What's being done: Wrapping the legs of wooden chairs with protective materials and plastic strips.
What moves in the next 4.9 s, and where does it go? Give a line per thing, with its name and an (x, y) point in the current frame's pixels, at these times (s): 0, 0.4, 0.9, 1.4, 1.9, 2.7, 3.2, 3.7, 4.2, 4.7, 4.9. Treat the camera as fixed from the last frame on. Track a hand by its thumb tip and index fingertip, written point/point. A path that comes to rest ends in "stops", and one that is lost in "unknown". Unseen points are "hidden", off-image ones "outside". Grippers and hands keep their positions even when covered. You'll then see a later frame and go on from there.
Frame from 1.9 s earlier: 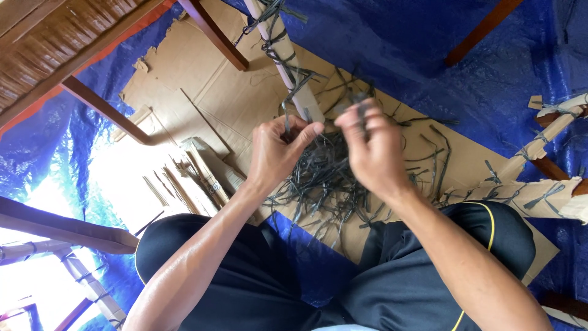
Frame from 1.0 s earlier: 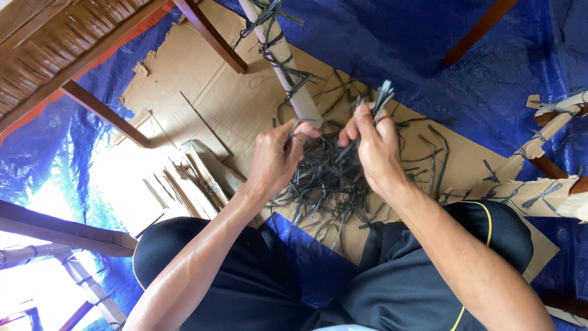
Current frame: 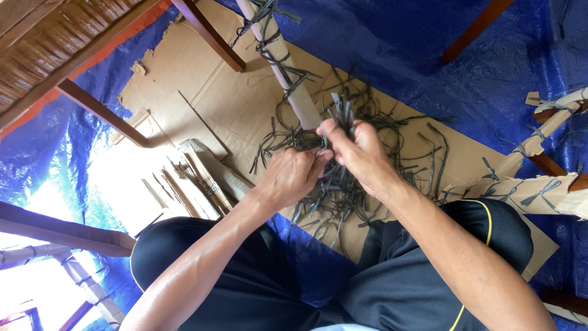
bundle of dark plastic strips: (344, 120) (342, 115) (340, 118) (428, 89) (430, 94) (358, 113) (370, 105) (354, 120) (327, 145) (321, 150) (318, 151)
few dark plastic strips: hidden hidden hidden hidden hidden (310, 131) (294, 115) (284, 119) (281, 111) (293, 110) (295, 110)
left hand: (329, 155)/(317, 171) (332, 164)/(314, 178) (329, 168)/(317, 184) (318, 186)/(308, 198) (308, 163)/(300, 152) (301, 140)/(303, 134) (296, 127)/(297, 118) (283, 119)/(285, 110) (282, 115)/(285, 120) (293, 115)/(297, 112) (295, 114)/(299, 110)
right hand: (329, 127)/(324, 140) (337, 115)/(324, 133) (327, 129)/(323, 143) (430, 70)/(406, 98) (420, 85)/(401, 113) (342, 116)/(332, 118) (349, 111)/(338, 121) (334, 122)/(328, 137) (318, 148)/(316, 153) (311, 153)/(308, 148) (317, 160)/(307, 151)

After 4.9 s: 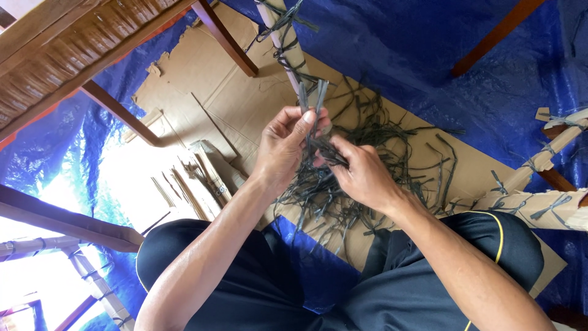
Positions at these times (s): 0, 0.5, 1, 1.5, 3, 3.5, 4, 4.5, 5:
bundle of dark plastic strips: (330, 154) (367, 126) (414, 110) (457, 107) (362, 150) (381, 130) (398, 111) (398, 113) (361, 134)
few dark plastic strips: (311, 112) (324, 110) (365, 127) hidden hidden hidden hidden hidden hidden
few dark plastic strips: hidden hidden hidden hidden (290, 164) (303, 183) (295, 164) (276, 140) (310, 95)
left hand: (310, 116)/(314, 113) (325, 122)/(325, 121) (364, 135)/(363, 130) (305, 147)/(303, 144) (295, 171)/(302, 165) (311, 195)/(319, 190) (293, 177)/(298, 170) (280, 126)/(290, 121) (313, 91)/(323, 93)
right hand: (328, 162)/(319, 153) (351, 125)/(342, 117) (395, 100)/(378, 113) (450, 89)/(430, 111) (359, 126)/(334, 130) (378, 106)/(357, 110) (389, 97)/(369, 102) (379, 104)/(357, 116) (339, 134)/(323, 146)

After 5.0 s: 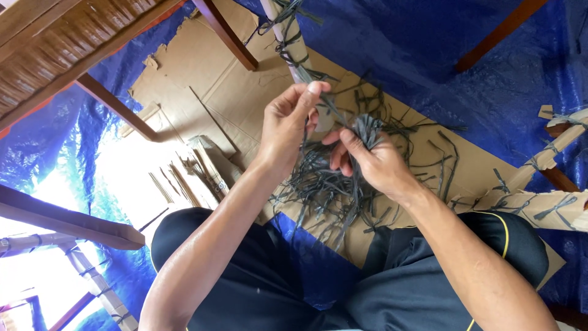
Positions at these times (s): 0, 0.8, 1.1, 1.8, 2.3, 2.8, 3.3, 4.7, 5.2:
bundle of dark plastic strips: (365, 133) (387, 120) (393, 114) (377, 113) (373, 126) (368, 146) (376, 125) (374, 128) (372, 129)
few dark plastic strips: (314, 94) (298, 90) (331, 111) (324, 122) hidden hidden hidden hidden hidden
left hand: (318, 89)/(327, 92) (296, 84)/(305, 95) (335, 119)/(334, 125) (343, 133)/(345, 110) (278, 74)/(283, 67) (341, 159)/(348, 154) (312, 133)/(313, 132) (332, 135)/(339, 131) (338, 136)/(336, 132)
right hand: (343, 133)/(326, 145) (371, 115)/(359, 130) (375, 111)/(360, 124) (365, 113)/(357, 128) (356, 120)/(360, 138) (384, 109)/(353, 102) (361, 116)/(343, 127) (349, 123)/(342, 133) (343, 126)/(344, 136)

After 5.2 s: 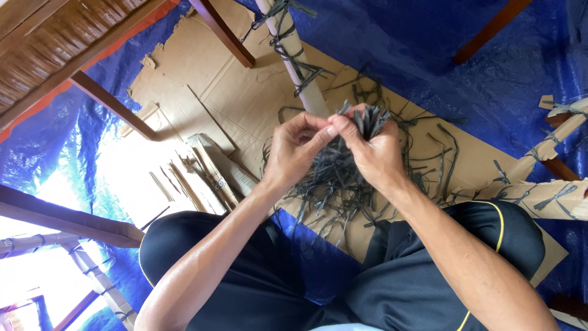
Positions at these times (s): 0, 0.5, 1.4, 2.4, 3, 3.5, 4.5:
bundle of dark plastic strips: (367, 124) (402, 112) (476, 87) (347, 128) (356, 135) (393, 113) (418, 96)
tangled handful of dark plastic strips: hidden hidden (325, 152) (315, 129) (317, 108) (309, 113) (304, 118)
left hand: (334, 132)/(332, 128) (380, 163)/(380, 157) (304, 165)/(300, 151) (315, 128)/(332, 86) (324, 117)/(329, 117) (324, 108)/(334, 123) (314, 109)/(327, 120)
right hand: (338, 122)/(340, 132) (396, 88)/(384, 109) (462, 70)/(448, 90) (343, 139)/(347, 137) (343, 146)/(340, 147) (366, 107)/(359, 106) (405, 77)/(383, 95)

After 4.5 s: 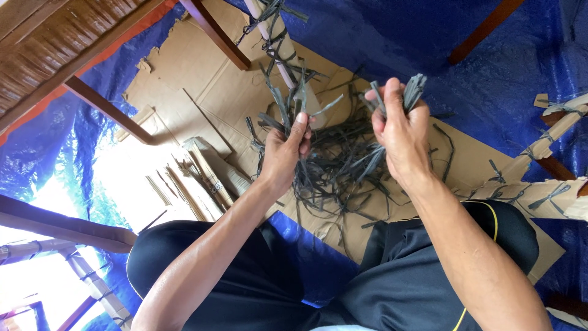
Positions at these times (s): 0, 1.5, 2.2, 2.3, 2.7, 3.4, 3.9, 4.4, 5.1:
bundle of dark plastic strips: (404, 103) (414, 92) (416, 92) (408, 94) (357, 116) (398, 102) (457, 92) (400, 96) (376, 109)
tangled handful of dark plastic strips: (292, 124) (291, 130) (301, 136) (296, 130) (300, 129) (286, 126) (273, 121) (272, 120) (313, 173)
left hand: (301, 115)/(315, 126) (317, 131)/(321, 129) (321, 139)/(329, 135) (308, 128)/(323, 132) (316, 128)/(326, 143) (299, 117)/(314, 133) (296, 113)/(299, 119) (285, 126)/(293, 119) (318, 176)/(327, 183)
right hand: (391, 84)/(370, 102) (387, 80)/(377, 93) (399, 79)/(385, 101) (393, 82)/(377, 102) (338, 120)/(329, 123) (382, 91)/(363, 106) (460, 69)/(433, 86) (371, 89)/(366, 102) (355, 100)/(341, 101)

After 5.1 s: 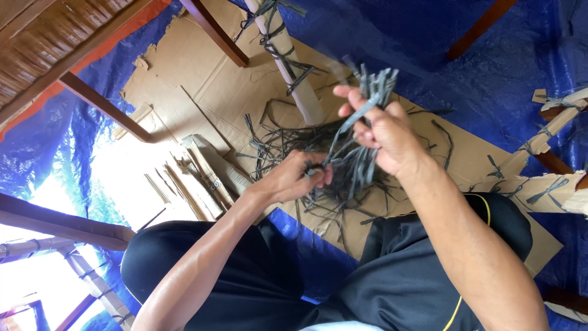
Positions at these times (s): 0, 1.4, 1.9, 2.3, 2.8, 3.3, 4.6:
bundle of dark plastic strips: (375, 106) (333, 138) (345, 119) (386, 99) (403, 89) (350, 112) (321, 136)
tangled handful of dark plastic strips: (312, 170) (280, 112) (285, 119) (308, 143) (288, 134) (308, 149) (276, 123)
left hand: (317, 174)/(326, 180) (303, 101)/(315, 91) (306, 109)/(316, 107) (326, 138)/(335, 146) (302, 123)/(317, 125) (332, 145)/(342, 157) (295, 109)/(296, 116)
right hand: (354, 97)/(339, 97) (315, 137)/(315, 162) (324, 130)/(325, 151) (361, 84)/(348, 96) (392, 70)/(380, 92) (321, 117)/(316, 120) (301, 152)/(301, 147)

